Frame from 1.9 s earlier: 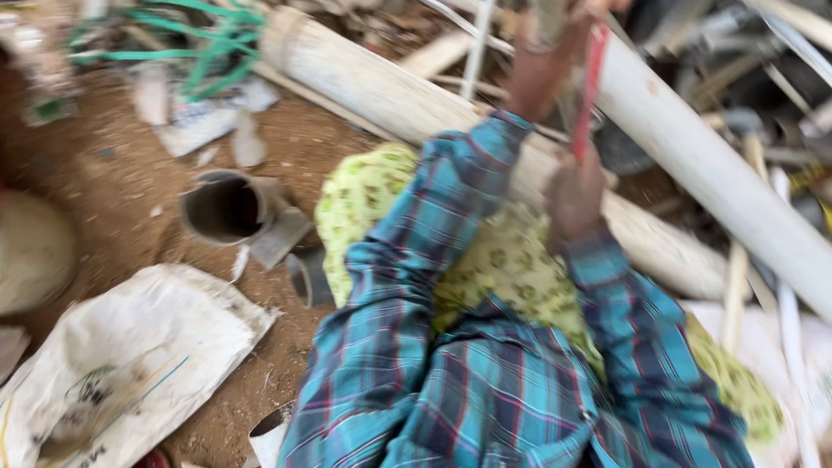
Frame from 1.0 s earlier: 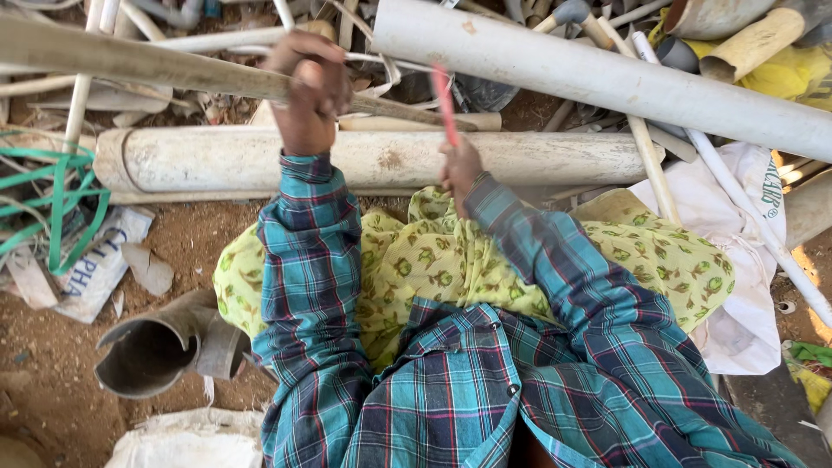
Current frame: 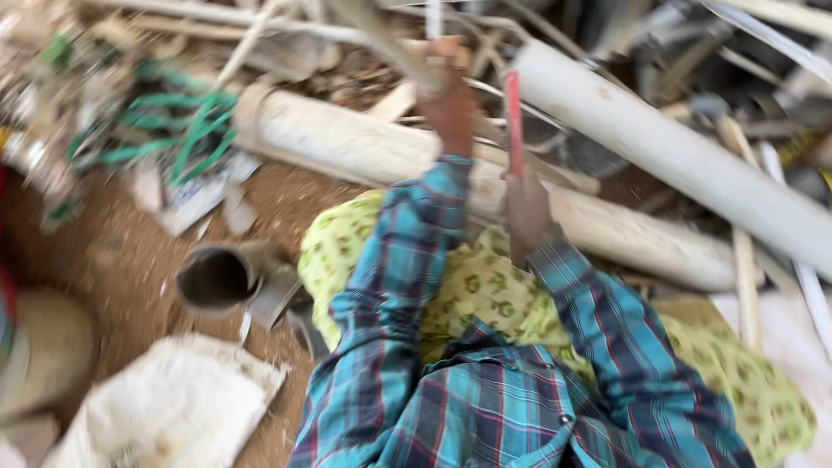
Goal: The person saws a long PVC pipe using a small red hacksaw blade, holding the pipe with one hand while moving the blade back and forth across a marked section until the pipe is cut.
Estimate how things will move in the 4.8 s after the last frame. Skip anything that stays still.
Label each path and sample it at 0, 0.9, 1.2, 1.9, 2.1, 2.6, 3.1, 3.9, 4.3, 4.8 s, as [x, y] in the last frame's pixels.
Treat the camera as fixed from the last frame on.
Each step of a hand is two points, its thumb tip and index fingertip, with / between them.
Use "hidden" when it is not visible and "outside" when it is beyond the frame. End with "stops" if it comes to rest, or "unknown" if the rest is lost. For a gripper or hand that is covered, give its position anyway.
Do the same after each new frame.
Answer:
long dirty grey PVC pipe: [422, 72] [446, 30] [439, 25] [444, 20] [455, 14] [453, 12] [452, 23] [449, 44] [427, 46] [400, 59]
small red hacksaw blade: [515, 146] [540, 155] [527, 137] [536, 157] [512, 102] [509, 87] [508, 88] [538, 155] [544, 150] [536, 164]
left hand: [453, 64]/[445, 47] [457, 2]/outside [476, 4]/outside outside outside outside [464, 4]/outside [466, 12]/[476, 10] [450, 10]/[469, 10] [432, 39]/[448, 29]
right hand: [511, 181]/[506, 182] [525, 172]/[523, 173] [514, 159]/[515, 158] [526, 174]/[521, 172] [509, 144]/[502, 139] [505, 133]/[502, 130] [503, 137]/[499, 131] [523, 167]/[519, 169] [533, 167]/[532, 163] [527, 184]/[525, 185]

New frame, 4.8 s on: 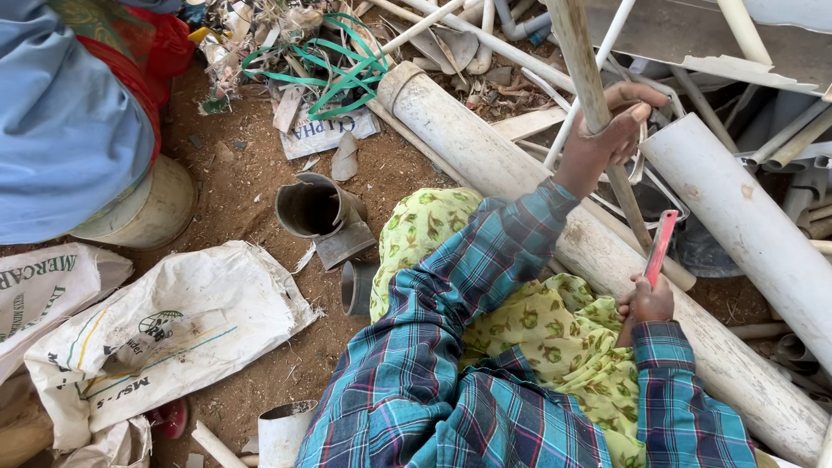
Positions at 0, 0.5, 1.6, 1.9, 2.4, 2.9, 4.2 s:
long dirty grey PVC pipe: [597, 117] [588, 129] [570, 134] [558, 132] [561, 132] [528, 101] [535, 130]
small red hacksaw blade: [657, 260] [653, 240] [624, 232] [634, 241] [631, 242] [609, 237] [602, 233]
left hand: [639, 112]/[656, 109] [621, 107]/[628, 105] [612, 132]/[634, 147] [590, 131]/[618, 141] [592, 125]/[617, 137] [543, 78]/[539, 112] [565, 115]/[558, 102]
right hand: [639, 274]/[634, 274] [639, 266]/[639, 260] [616, 261]/[619, 250] [623, 258]/[615, 253] [621, 258]/[614, 258] [604, 266]/[611, 251] [595, 257]/[591, 255]

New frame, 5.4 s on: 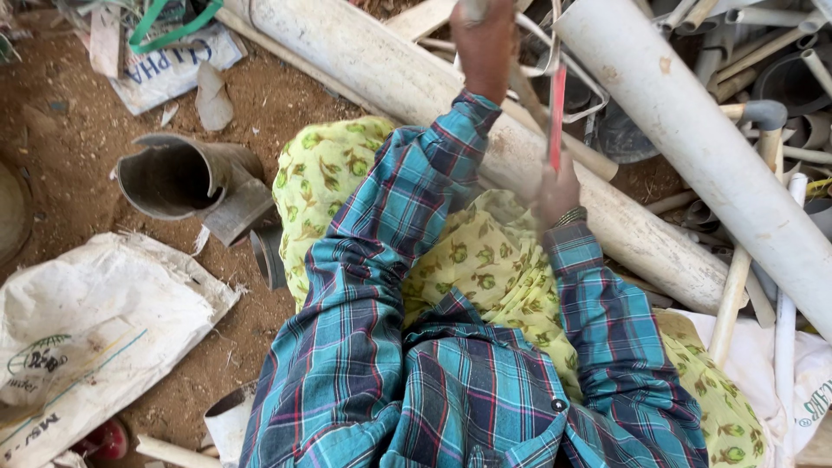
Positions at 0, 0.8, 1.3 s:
long dirty grey PVC pipe: [478, 16] [487, 24] [497, 23]
small red hacksaw blade: [555, 130] [541, 111] [556, 116]
left hand: outside [505, 3]/[509, 24] [520, 16]/[541, 31]
right hand: [548, 165]/[544, 157] [535, 162]/[526, 155] [551, 157]/[542, 151]

